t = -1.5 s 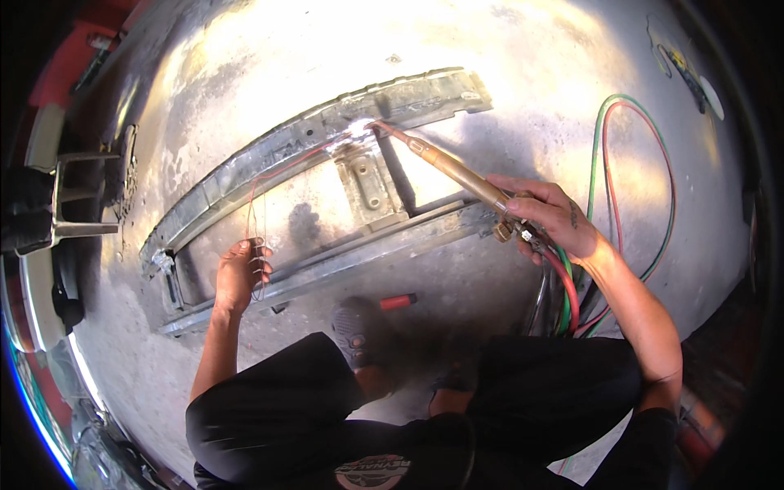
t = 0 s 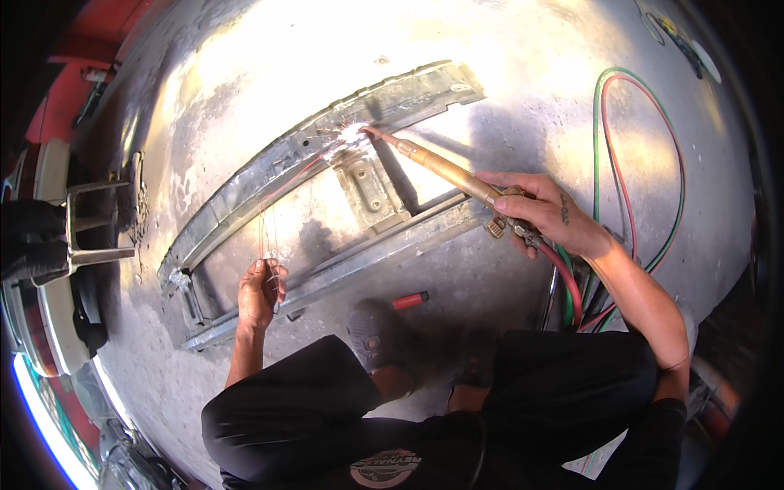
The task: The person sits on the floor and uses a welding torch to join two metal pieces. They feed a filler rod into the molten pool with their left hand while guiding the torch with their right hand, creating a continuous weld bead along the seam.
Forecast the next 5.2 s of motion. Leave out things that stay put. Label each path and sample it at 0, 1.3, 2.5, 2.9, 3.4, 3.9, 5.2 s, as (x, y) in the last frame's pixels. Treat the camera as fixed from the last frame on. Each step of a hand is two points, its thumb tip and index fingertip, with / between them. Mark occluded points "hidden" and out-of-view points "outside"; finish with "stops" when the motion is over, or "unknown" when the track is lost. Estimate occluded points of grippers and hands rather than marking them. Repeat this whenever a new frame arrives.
right hand: (500, 202)/(478, 183) (498, 204)/(477, 181) (497, 203)/(476, 180) (495, 203)/(477, 183) (497, 205)/(476, 181) (494, 204)/(474, 180) (504, 228)/(477, 180)

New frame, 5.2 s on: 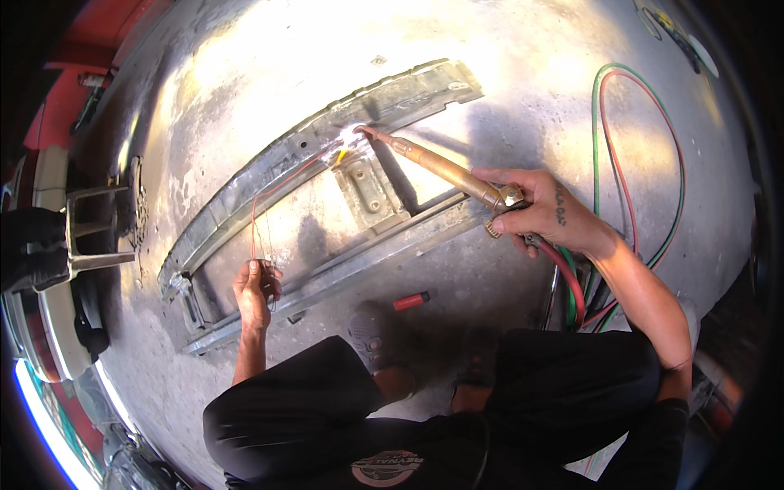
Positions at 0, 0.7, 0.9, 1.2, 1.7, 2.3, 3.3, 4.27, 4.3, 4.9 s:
right hand: (504, 227)/(476, 179) (502, 227)/(473, 186) (503, 226)/(473, 186) (502, 228)/(473, 180) (501, 226)/(472, 186) (494, 210)/(474, 182) (494, 204)/(471, 180) (497, 227)/(473, 181) stops

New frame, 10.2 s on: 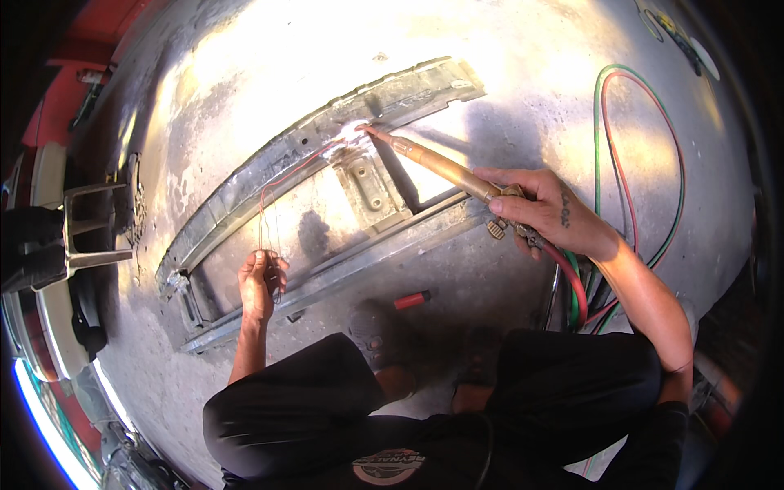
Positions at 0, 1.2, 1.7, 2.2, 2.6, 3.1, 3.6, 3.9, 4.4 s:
bent thin filler wire: hidden (261, 189) (260, 190) (225, 182) (170, 175) (244, 174) (211, 171) (236, 172) (264, 196)

